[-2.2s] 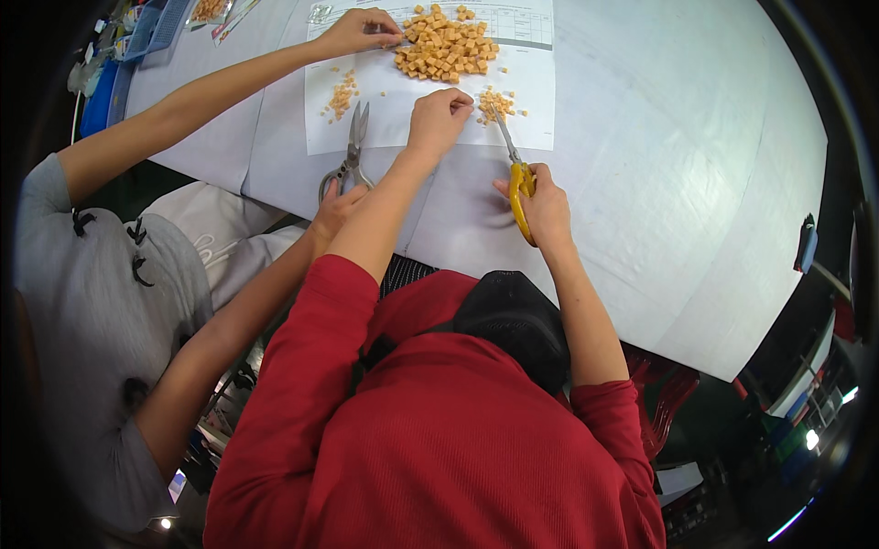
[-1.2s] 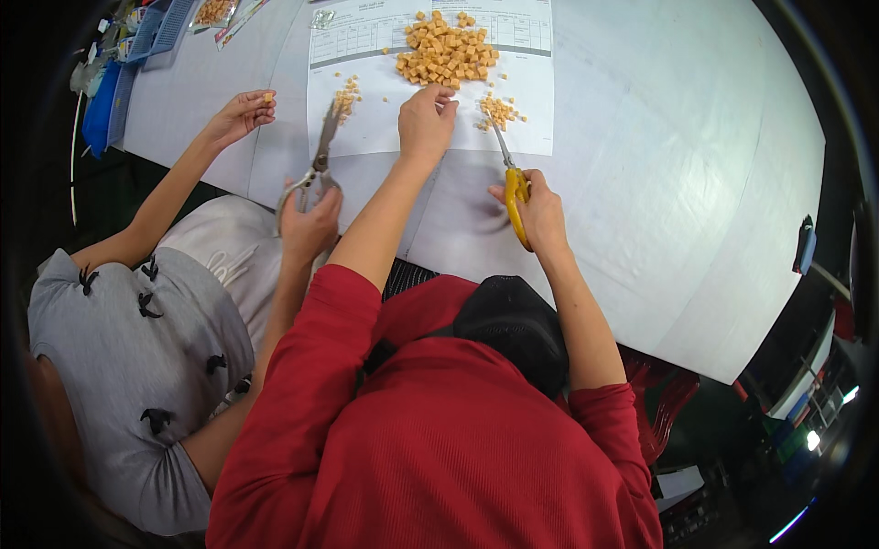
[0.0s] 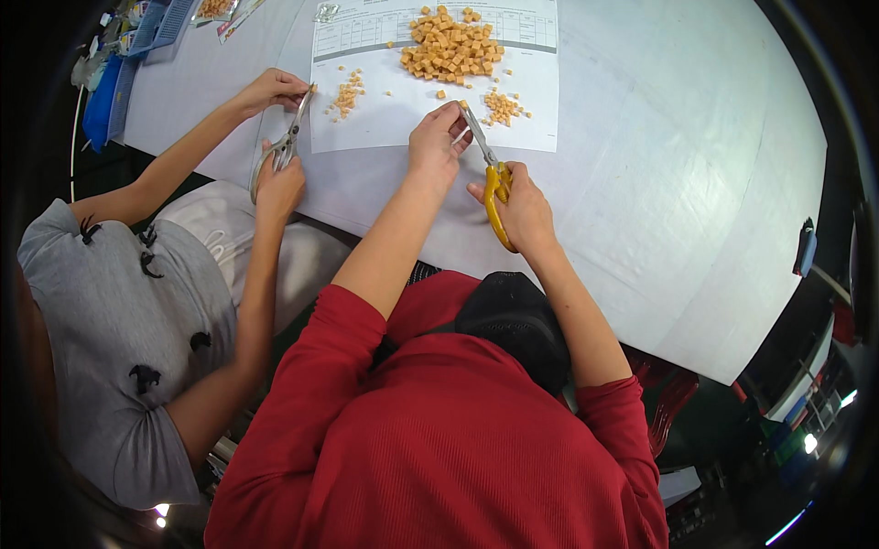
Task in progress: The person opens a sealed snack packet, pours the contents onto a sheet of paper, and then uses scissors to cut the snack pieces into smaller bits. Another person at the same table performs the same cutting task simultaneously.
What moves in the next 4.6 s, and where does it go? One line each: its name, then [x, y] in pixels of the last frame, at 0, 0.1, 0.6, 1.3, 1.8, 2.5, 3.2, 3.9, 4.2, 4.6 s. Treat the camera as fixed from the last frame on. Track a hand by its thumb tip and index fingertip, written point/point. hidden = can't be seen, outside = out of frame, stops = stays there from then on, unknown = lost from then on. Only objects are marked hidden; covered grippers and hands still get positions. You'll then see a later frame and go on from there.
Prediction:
yellow-handled scissors: [496, 176] [496, 176] [496, 171] [498, 170] [497, 172] [501, 172] [501, 170] [512, 166] stops
orange snack cube: [463, 104] [464, 105] [466, 104] [469, 112] [465, 102] [467, 109] [468, 103] [474, 91] [476, 98] [469, 99]
left hand: [453, 106]/[453, 104] [454, 107]/[454, 105] [460, 105]/[457, 103] [462, 108]/[461, 109] [457, 102]/[459, 104] [460, 108]/[459, 106] [465, 107]/[460, 98] [472, 95]/[470, 96] [472, 100]/[470, 99] [466, 99]/[466, 99]
right hand: [469, 187]/[508, 172] [469, 188]/[508, 173] [471, 182]/[508, 172] [475, 181]/[511, 175] [472, 184]/[509, 172] [476, 184]/[512, 176] [476, 181]/[515, 172] [488, 176]/[524, 167] stops

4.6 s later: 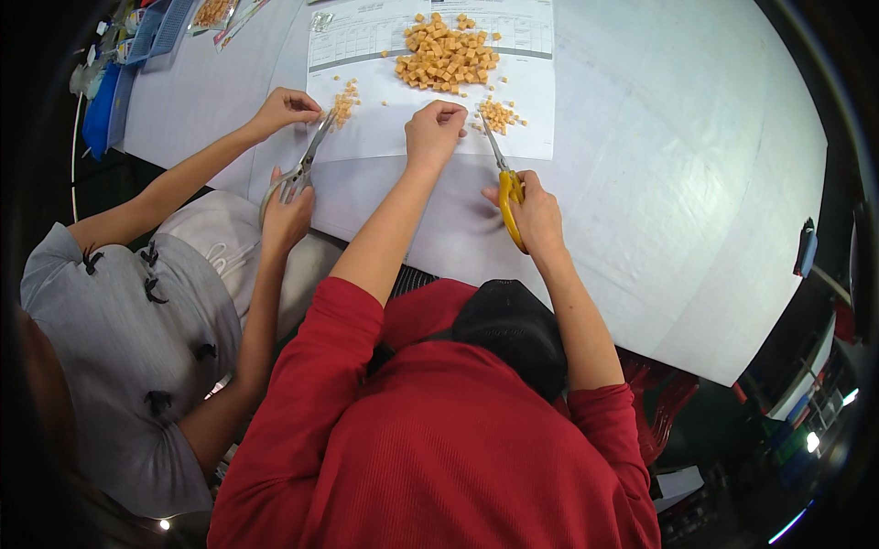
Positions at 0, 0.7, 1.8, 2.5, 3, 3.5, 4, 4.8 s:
yellow-handled scissors: [507, 180] [509, 188] [489, 190] [489, 190] [492, 190] [496, 188] [517, 184] [508, 185]
left hand: [463, 111]/[463, 111] [493, 41]/[490, 37] [440, 116]/[439, 112] [442, 123]/[444, 118] [454, 129]/[451, 125] [452, 123]/[451, 113] [470, 129]/[471, 120] [438, 113]/[432, 101]
right hand: [483, 190]/[518, 184] [484, 199]/[518, 189] [462, 206]/[500, 184] [462, 206]/[499, 187] [468, 203]/[504, 189] [469, 203]/[507, 187] [491, 194]/[528, 187] [483, 200]/[521, 189]

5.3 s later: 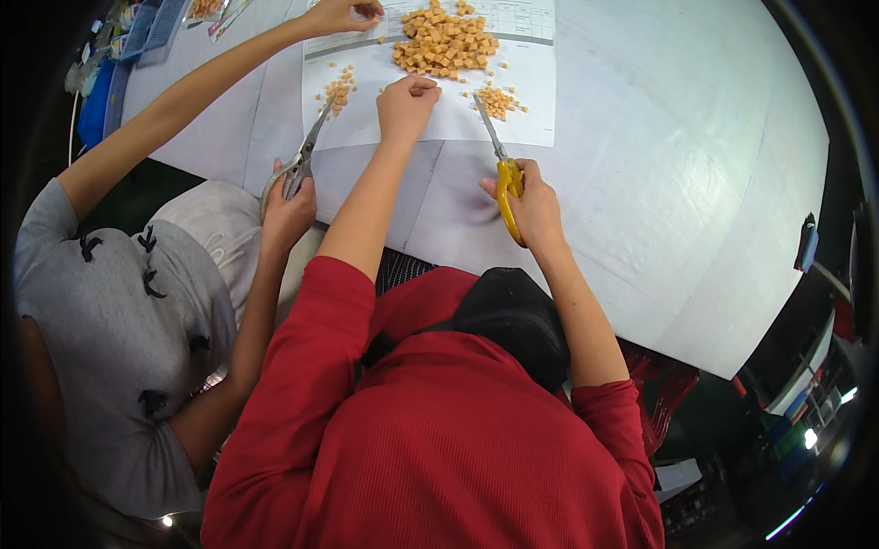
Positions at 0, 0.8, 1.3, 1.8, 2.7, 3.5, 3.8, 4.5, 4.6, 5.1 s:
orange snack cube: [438, 89] [463, 95] [463, 106] [462, 100] [464, 110] [468, 106] [460, 105] [472, 102] [471, 105] hidden
left hand: [437, 89]/[431, 85] [453, 101]/[456, 96] [457, 106]/[457, 105] [455, 105]/[456, 101] [461, 112]/[458, 108] [462, 106]/[458, 99] [459, 108]/[457, 101] [467, 107]/[467, 102] [467, 107]/[465, 99] [468, 102]/[465, 89]

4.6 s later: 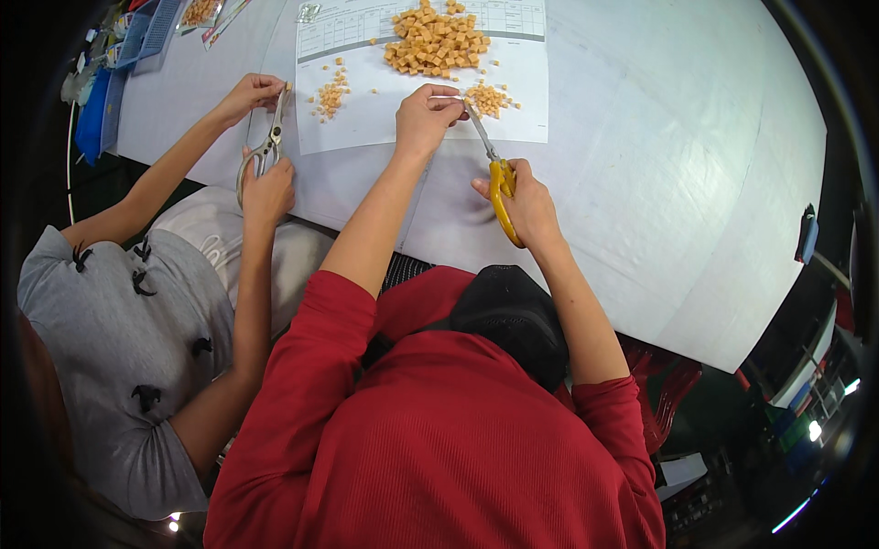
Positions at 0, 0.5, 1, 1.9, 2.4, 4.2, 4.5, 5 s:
yellow-handled scissors: [499, 170] [507, 169] [512, 166] [496, 169] [497, 170] [557, 142] [531, 149] [516, 143]
left hand: [460, 105]/[458, 97] [461, 100]/[458, 87] [466, 94]/[466, 92] [453, 99]/[459, 100] [451, 103]/[453, 105] [469, 93]/[469, 92] [446, 100]/[446, 101] [447, 88]/[443, 86]
right hand: [472, 182]/[510, 173] [483, 179]/[518, 173] [484, 175]/[521, 167] [469, 181]/[508, 170] [472, 183]/[508, 174] [537, 134]/[552, 136] [510, 145]/[530, 142] [499, 146]/[507, 140]

